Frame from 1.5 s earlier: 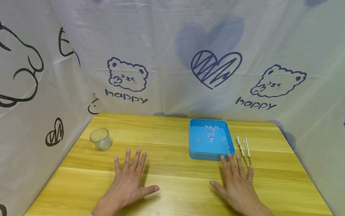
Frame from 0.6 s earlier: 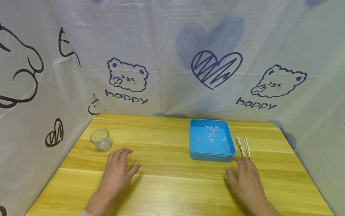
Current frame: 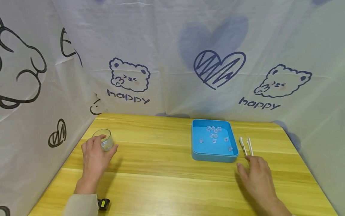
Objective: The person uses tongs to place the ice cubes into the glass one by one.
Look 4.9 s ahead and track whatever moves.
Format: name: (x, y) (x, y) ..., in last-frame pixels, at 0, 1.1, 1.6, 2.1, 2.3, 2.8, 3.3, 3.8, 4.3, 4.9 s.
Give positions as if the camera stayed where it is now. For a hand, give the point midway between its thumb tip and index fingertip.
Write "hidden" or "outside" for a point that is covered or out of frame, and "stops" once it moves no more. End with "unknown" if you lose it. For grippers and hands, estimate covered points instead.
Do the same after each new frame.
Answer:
small clear glass: (105, 140) (103, 139) (106, 140) (110, 141) (113, 141) (122, 145) (136, 150) (151, 160) (164, 166) (175, 169)
left hand: (113, 140) (106, 134) (109, 135) (113, 137) (116, 137) (124, 141) (138, 146) (153, 157) (165, 163) (174, 166)
right hand: (238, 158) (240, 159) (242, 159) (247, 159) (248, 160) (248, 162) stops

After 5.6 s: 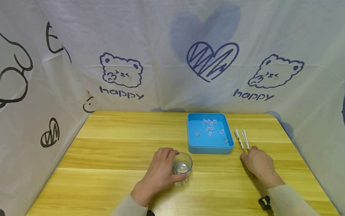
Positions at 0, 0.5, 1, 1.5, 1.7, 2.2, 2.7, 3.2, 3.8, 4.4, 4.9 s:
white tongs: (244, 143) (244, 143) (243, 143) (244, 143) (244, 143) (248, 141) (249, 137) (239, 135) (230, 134) (220, 133) (212, 136)
right hand: (243, 154) (243, 153) (244, 152) (244, 152) (245, 152) (249, 148) (250, 144) (242, 141) (233, 140) (225, 141) (218, 142)

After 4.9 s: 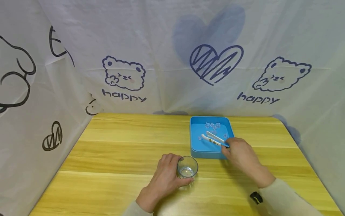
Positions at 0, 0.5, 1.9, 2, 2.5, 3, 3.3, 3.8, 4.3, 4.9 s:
white tongs: (216, 140) (212, 141) (209, 141) (209, 141) (212, 139) (216, 140) (217, 141) (208, 157) (204, 167) (204, 170)
clear ice cube: (200, 138) hidden (200, 137) (200, 137) (202, 134) (205, 134) (205, 135) (194, 150) (189, 161) (189, 164)
right hand: (222, 147) (217, 147) (215, 146) (215, 147) (217, 146) (224, 148) (223, 149) (217, 164) (212, 172) (211, 175)

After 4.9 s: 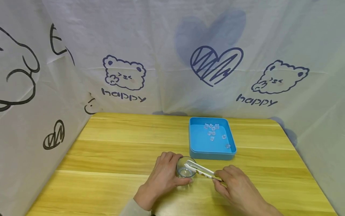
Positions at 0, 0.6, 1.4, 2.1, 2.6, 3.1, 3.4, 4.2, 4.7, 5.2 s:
white tongs: (203, 170) (203, 170) (203, 170) (203, 169) (202, 167) (208, 156) (213, 150) (231, 143) (230, 144) (230, 146)
clear ice cube: (188, 164) (188, 163) (185, 171) stops
right hand: (210, 175) (211, 174) (210, 175) (210, 174) (210, 172) (214, 161) (220, 158) (238, 152) (236, 152) (235, 154)

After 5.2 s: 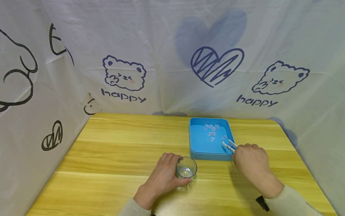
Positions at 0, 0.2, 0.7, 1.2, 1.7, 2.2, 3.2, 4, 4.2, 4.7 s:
white tongs: (231, 147) (230, 147) (231, 144) (230, 144) (230, 145) (229, 146) (228, 149) (226, 146) (226, 146) (220, 149)
clear ice cube: (229, 147) (229, 147) hidden hidden hidden (223, 143) (220, 145) (215, 139) (214, 138) (207, 139)
right hand: (236, 155) (235, 155) (235, 153) (234, 153) (233, 154) (233, 154) (234, 154) (233, 155) (233, 155) (227, 157)

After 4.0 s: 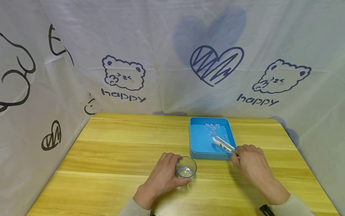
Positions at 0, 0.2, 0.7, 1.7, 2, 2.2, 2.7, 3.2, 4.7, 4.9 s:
white tongs: (226, 146) (226, 145) (220, 148) (202, 167) (203, 169) (203, 169) (203, 169) (203, 169) (222, 140) (223, 140)
clear ice cube: (215, 139) (214, 138) (207, 139) (187, 158) (187, 171) stops
right hand: (233, 154) (233, 154) (227, 157) (211, 173) (211, 175) (211, 175) (212, 176) (212, 175) (226, 147) (229, 148)

